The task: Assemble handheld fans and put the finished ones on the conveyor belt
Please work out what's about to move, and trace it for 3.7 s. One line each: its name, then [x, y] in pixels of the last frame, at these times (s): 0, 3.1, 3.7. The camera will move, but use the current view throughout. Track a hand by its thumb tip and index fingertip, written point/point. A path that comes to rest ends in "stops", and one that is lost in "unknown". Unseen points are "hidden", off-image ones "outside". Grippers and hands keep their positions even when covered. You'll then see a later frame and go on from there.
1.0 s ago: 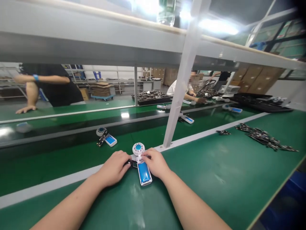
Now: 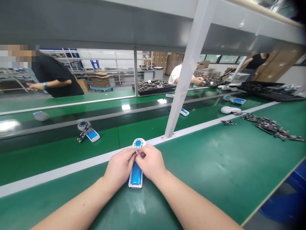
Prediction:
white handheld fan with blue battery: [137, 164] [131, 160] [133, 165]
left hand: [135, 154]/[139, 149] [131, 151]/[129, 149] [133, 153]/[132, 151]
right hand: [140, 154]/[140, 158] [135, 154]/[131, 155] [136, 157]/[133, 160]

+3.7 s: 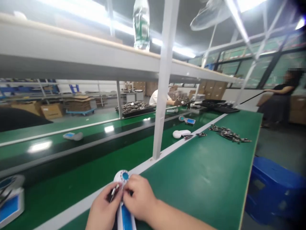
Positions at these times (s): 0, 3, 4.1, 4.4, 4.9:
white handheld fan with blue battery: [124, 201] [37, 200] stops
white handheld fan with blue battery: [182, 134] [150, 131] [116, 205] [110, 208] [100, 212]
left hand: [123, 185]/[122, 182] [140, 135]/[138, 129] [120, 184]/[120, 184] [122, 188]/[124, 185] [125, 197]/[127, 197]

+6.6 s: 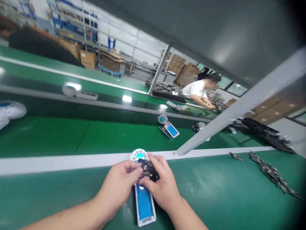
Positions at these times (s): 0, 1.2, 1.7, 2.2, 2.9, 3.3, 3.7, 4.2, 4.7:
white handheld fan with blue battery: [143, 188] outside stops
white handheld fan with blue battery: [168, 127] hidden hidden [153, 122] [157, 183] [152, 186] [152, 190] [150, 189] [145, 187]
right hand: [143, 178]/[148, 155] [158, 155]/[155, 150] [161, 154]/[158, 149] [164, 153]/[159, 148] [151, 163]/[147, 162] [150, 168]/[147, 171] [150, 173]/[147, 178] [149, 171]/[147, 177] [147, 169]/[143, 170]

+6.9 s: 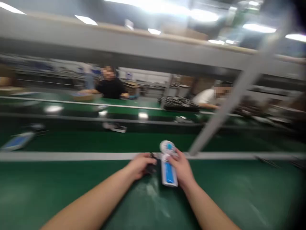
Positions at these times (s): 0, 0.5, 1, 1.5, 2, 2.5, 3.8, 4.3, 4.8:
white handheld fan with blue battery: [168, 164] [170, 164] [172, 163] [173, 165] [172, 167] [170, 168] [166, 170] hidden hidden
white handheld fan with blue battery: [250, 132] [250, 132] [250, 132] [250, 132] [250, 132] [250, 132] [250, 132] [250, 132] [216, 147]
left hand: [154, 156]/[155, 157] [158, 158]/[159, 154] [162, 160]/[160, 155] [162, 162]/[163, 160] [164, 164]/[166, 162] [163, 164]/[165, 161] [163, 166]/[167, 164] [156, 124]/[150, 119] unknown
right hand: [164, 157]/[166, 149] [169, 161]/[170, 159] [168, 163]/[163, 161] [167, 165]/[165, 164] [168, 167]/[167, 168] [166, 166]/[167, 168] [166, 165]/[166, 168] [167, 157]/[166, 153] [174, 154]/[172, 151]

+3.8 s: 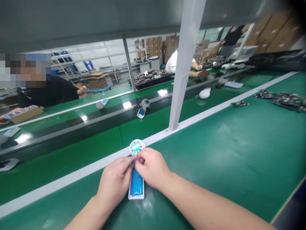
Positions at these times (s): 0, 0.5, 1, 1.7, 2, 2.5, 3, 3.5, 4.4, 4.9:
white handheld fan with blue battery: [137, 170] hidden hidden outside stops
white handheld fan with blue battery: [142, 109] [142, 109] [142, 127] [140, 164] [137, 166] [131, 171] [125, 171] [127, 173] [137, 166] [137, 167]
left hand: [133, 165]/[139, 159] [117, 115]/[109, 111] unknown
right hand: [139, 160]/[138, 165] [137, 151]/[135, 146] [146, 141]/[143, 139] [145, 148]/[143, 149] [144, 149]/[142, 150] [140, 156]/[141, 158] [138, 158]/[139, 162] [138, 158]/[138, 162] [139, 156]/[139, 158] [138, 155]/[136, 157]

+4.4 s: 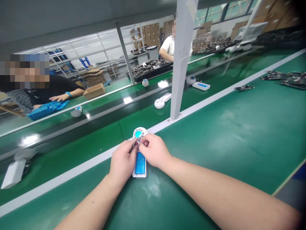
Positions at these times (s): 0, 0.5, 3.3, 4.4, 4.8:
white handheld fan with blue battery: [140, 153] [140, 154] [65, 133] stops
white handheld fan with blue battery: [198, 84] [198, 84] [198, 84] [156, 103] [149, 106]
plain white handheld fan shell: [163, 101] [163, 101] hidden [81, 140] [81, 140]
right hand: [142, 146]/[142, 148] [141, 146]/[139, 147] [142, 146]/[140, 148] [140, 144]/[137, 144] unknown

